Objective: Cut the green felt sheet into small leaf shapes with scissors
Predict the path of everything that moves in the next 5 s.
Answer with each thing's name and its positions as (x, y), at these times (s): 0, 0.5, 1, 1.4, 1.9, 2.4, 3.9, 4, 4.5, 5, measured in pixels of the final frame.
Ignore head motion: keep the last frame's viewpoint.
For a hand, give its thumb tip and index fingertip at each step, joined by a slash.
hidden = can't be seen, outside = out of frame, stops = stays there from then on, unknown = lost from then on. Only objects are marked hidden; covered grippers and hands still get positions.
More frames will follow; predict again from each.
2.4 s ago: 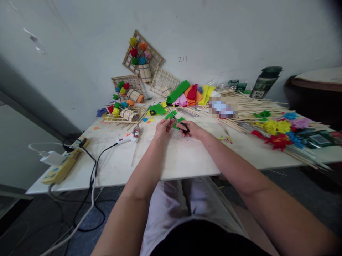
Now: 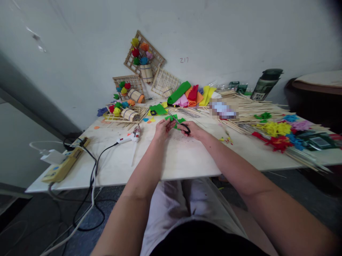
black-handled scissors: (180, 124) (179, 125) (179, 125) (179, 125) (179, 125) (179, 125) (184, 122) stops
left hand: (171, 118)/(168, 121) (170, 117)/(168, 120) (169, 117)/(167, 120) (171, 117)/(169, 120) (172, 117)/(169, 120) (171, 118)/(168, 121) (176, 119)/(173, 122) (179, 121)/(175, 123) (184, 127)/(181, 127) (180, 121)/(175, 125)
right hand: (176, 128)/(180, 129) (176, 128)/(180, 129) (177, 128)/(181, 130) (176, 128)/(178, 129) (175, 127)/(178, 129) (176, 128)/(178, 129) (179, 125)/(183, 128) (181, 123)/(186, 126) (183, 127)/(183, 120) (180, 125)/(183, 123)

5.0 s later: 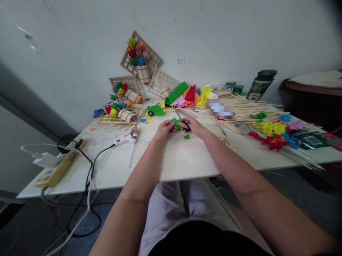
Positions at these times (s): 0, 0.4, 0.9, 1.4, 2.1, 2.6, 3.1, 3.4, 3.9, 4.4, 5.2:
right hand: (177, 125)/(180, 124) (178, 126)/(181, 129) stops

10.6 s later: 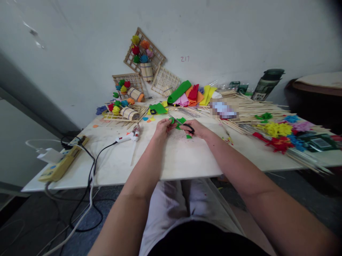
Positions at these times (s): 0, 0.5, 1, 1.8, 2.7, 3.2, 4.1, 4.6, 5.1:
black-handled scissors: (182, 124) (182, 125) (184, 124) (194, 121) (189, 120) (187, 121) (195, 111) (192, 112) (190, 114)
left hand: (174, 119)/(170, 122) (175, 120)/(172, 122) (175, 120)/(172, 122) (175, 119)/(172, 122) (167, 126)/(165, 124) (167, 124)/(166, 125) (180, 123)/(179, 124) (180, 122)/(179, 118) (180, 121)/(178, 116)
right hand: (179, 127)/(183, 130) (179, 127)/(183, 129) (180, 127)/(185, 129) (189, 124)/(193, 126) (185, 125)/(188, 123) (183, 126)/(186, 124) (188, 112)/(191, 113) (186, 117)/(188, 114) (184, 120)/(187, 116)

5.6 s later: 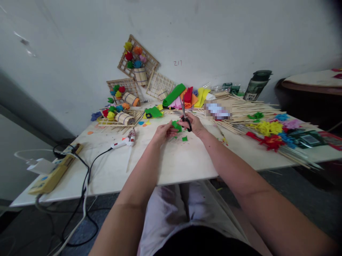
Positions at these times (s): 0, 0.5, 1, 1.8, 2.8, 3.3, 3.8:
black-handled scissors: (184, 117) (184, 119) (178, 125) stops
green felt sheet: (176, 127) (173, 124) (170, 123) stops
left hand: (174, 121)/(175, 127) (172, 121)/(168, 124) (167, 120)/(164, 122) stops
right hand: (178, 124)/(181, 118) (177, 121)/(180, 121) (175, 125)/(178, 129) (172, 127)/(175, 131) stops

